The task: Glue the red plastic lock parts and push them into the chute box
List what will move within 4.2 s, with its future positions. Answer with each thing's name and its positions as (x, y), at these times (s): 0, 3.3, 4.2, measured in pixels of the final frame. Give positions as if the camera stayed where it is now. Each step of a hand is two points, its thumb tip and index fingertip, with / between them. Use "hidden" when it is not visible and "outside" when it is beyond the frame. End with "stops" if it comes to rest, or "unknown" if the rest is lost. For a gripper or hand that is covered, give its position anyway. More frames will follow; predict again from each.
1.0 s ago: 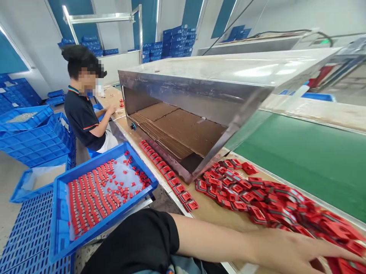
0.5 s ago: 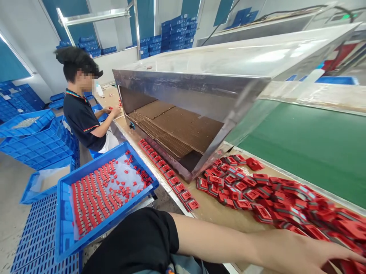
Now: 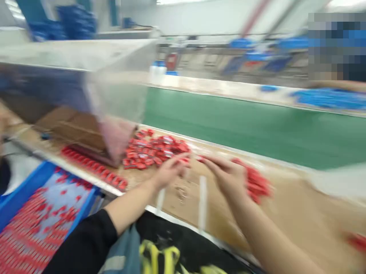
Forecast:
red plastic car-shaped shell: (184, 161) (93, 169) (218, 171)
left hand: (192, 168)/(194, 160) (107, 173)/(105, 162) (215, 177)/(222, 169)
right hand: (186, 157)/(183, 152) (215, 171)/(213, 170) (215, 179)/(216, 157)

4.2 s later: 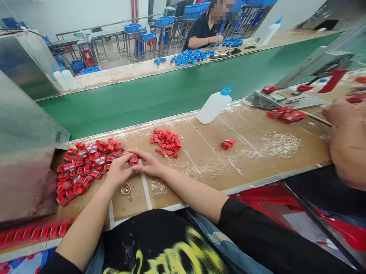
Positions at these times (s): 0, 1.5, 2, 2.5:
handful of red plastic shells: hidden (115, 151) (103, 164) (107, 173)
left hand: (135, 166)/(138, 155) (118, 149)/(116, 145) (89, 156)/(101, 155) (106, 164)/(110, 163)

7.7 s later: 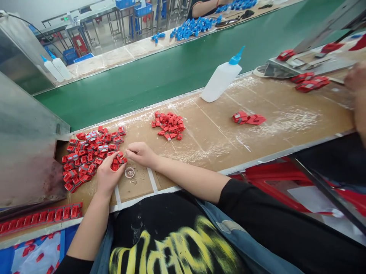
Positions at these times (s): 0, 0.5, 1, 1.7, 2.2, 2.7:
handful of red plastic shells: (118, 161) (106, 152) (118, 142) (126, 150) (124, 148) (126, 146)
left hand: (125, 163)/(120, 152) (116, 151)/(106, 142) (128, 143)/(119, 133) (133, 150)/(129, 142) (130, 147)/(129, 137) (133, 147)/(130, 137)
right hand: (126, 151)/(137, 155) (128, 162)/(138, 160) (160, 136)/(160, 136) (134, 148)/(126, 148) (129, 144)/(123, 142) (130, 145)/(126, 133)

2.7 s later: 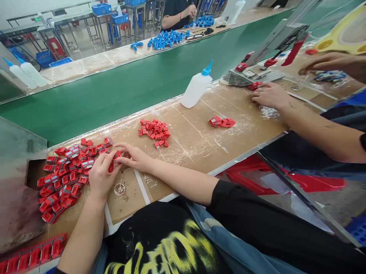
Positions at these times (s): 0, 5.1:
handful of red plastic shells: (113, 161) (114, 151)
right hand: (117, 161)/(112, 147) (212, 114)/(207, 116)

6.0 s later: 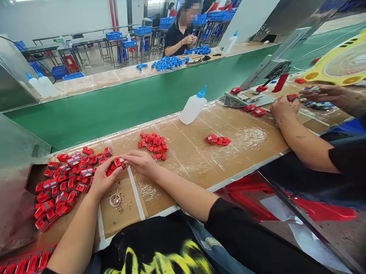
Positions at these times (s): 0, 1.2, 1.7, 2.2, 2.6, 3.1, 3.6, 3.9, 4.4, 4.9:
thin glue applicator stick: hidden hidden hidden hidden (114, 195) (112, 195) (122, 180) (127, 160) stops
red plastic car-shaped shell: (119, 162) (122, 164) (154, 155) (206, 139) stops
left hand: (121, 168)/(120, 158) (129, 170)/(125, 154) (122, 165)/(116, 153) (118, 160)/(118, 153) (127, 168)/(123, 155) (126, 168)/(120, 157) (124, 169)/(122, 157) (126, 168)/(121, 159) stops
right hand: (126, 163)/(119, 158) (122, 170)/(119, 165) (150, 162)/(152, 156) (151, 151)/(149, 151) (115, 196)/(127, 193) (112, 196)/(122, 195) (121, 173)/(132, 178) (130, 153)/(139, 162) (129, 153)/(138, 160) (127, 156)/(137, 162)

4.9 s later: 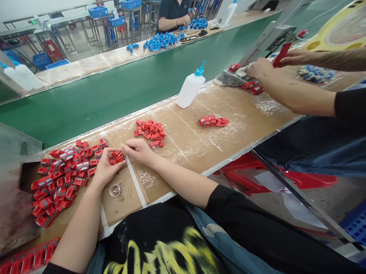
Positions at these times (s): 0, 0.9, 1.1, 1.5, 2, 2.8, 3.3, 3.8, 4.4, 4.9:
thin glue applicator stick: (121, 152) (114, 189) hidden hidden hidden hidden hidden hidden hidden hidden
handful of red plastic shells: (117, 158) (111, 154) (109, 153) (107, 160) (108, 166) (107, 167) (109, 170) (104, 161) (110, 162) (114, 160)
right hand: (122, 147)/(134, 152) (114, 190)/(128, 184) (135, 162)/(143, 161) (161, 148)/(161, 146) unknown

